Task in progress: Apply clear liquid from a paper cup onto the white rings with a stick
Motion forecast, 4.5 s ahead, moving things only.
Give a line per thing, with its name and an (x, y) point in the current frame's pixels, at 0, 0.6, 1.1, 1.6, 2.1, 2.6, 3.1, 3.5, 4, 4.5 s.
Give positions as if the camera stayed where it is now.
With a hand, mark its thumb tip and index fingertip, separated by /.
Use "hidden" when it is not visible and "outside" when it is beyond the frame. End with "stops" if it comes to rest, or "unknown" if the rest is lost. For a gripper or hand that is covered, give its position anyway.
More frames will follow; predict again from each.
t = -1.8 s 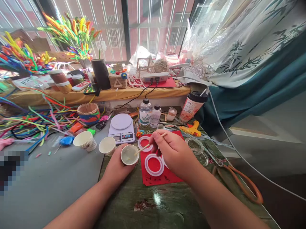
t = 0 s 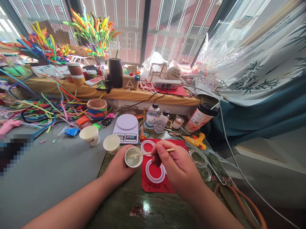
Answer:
wooden stirring stick: (153, 153) (154, 149) (154, 150) (153, 156) (156, 154) (154, 149) (153, 150) (156, 150) (158, 154) (159, 152)

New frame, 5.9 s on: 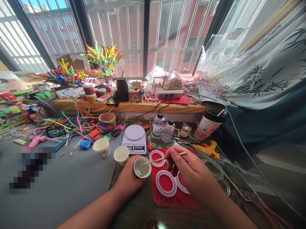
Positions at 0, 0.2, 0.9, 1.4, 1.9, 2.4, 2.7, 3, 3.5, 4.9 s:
wooden stirring stick: (164, 159) (163, 164) (165, 161) (161, 159) (163, 164) (164, 158) (162, 161) (163, 168) (163, 166) (163, 163)
right hand: (167, 149)/(164, 164) (164, 151)/(163, 166) (167, 149)/(165, 163) (165, 151)/(162, 165) (165, 150)/(164, 165) (166, 151)/(165, 165) (165, 151)/(164, 165) (164, 154)/(166, 171) (165, 153)/(165, 170) (164, 153)/(164, 168)

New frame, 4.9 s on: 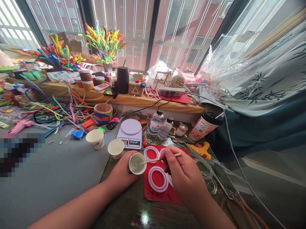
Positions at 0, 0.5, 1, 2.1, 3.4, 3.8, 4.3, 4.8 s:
wooden stirring stick: (160, 160) (160, 156) (159, 162) (164, 162) (168, 162) (168, 162) (171, 164) (167, 165)
right hand: (162, 150)/(159, 165) (164, 148)/(159, 162) (164, 150)/(162, 166) (181, 155)/(175, 161) (192, 160)/(185, 163) (192, 160)/(185, 163) (193, 161)/(184, 165) (174, 161)/(167, 168)

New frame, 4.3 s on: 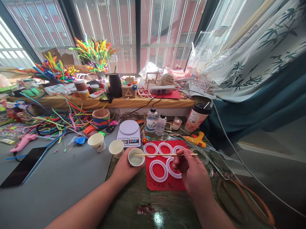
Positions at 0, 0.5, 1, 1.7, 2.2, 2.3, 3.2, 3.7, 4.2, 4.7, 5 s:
paper cup of clear liquid: (136, 158) (139, 160) stops
wooden stirring stick: (165, 155) (161, 154) (161, 157) (163, 157) (161, 160) (164, 159) (165, 158) (164, 163) (165, 158) (165, 163) (164, 160)
left hand: (141, 164)/(140, 152) (142, 167)/(142, 155) (143, 167)/(142, 155) (144, 167)/(143, 156) stops
right hand: (182, 148)/(177, 154) (164, 150)/(162, 158) (165, 151)/(162, 158) (166, 153)/(164, 161) (166, 153)/(164, 163) (166, 153)/(164, 162) (168, 154)/(164, 163) (168, 154)/(165, 165) (169, 155)/(165, 163) (169, 154)/(166, 165) (168, 155)/(164, 166)

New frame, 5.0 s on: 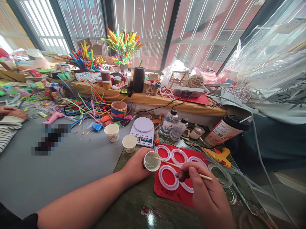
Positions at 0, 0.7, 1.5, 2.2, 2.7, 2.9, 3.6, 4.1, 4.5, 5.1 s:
wooden stirring stick: (182, 168) (178, 169) (171, 156) (175, 154) (173, 157) (173, 159) (177, 154) (172, 154) (172, 154) (175, 154)
left hand: (156, 168)/(156, 158) (154, 167)/(155, 157) (150, 164)/(152, 152) stops
right hand: (189, 165)/(181, 175) (187, 162)/(180, 174) (178, 147)/(171, 162) (182, 145)/(173, 160) (184, 146)/(174, 159) (183, 145)/(174, 159) (184, 144)/(175, 158) (182, 146)/(173, 160) stops

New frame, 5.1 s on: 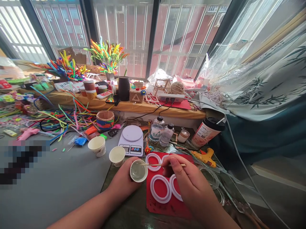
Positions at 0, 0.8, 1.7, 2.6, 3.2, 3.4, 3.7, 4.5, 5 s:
wooden stirring stick: (163, 165) (163, 167) (161, 170) (161, 168) (162, 168) (163, 167) (161, 174) (163, 166) (161, 167)

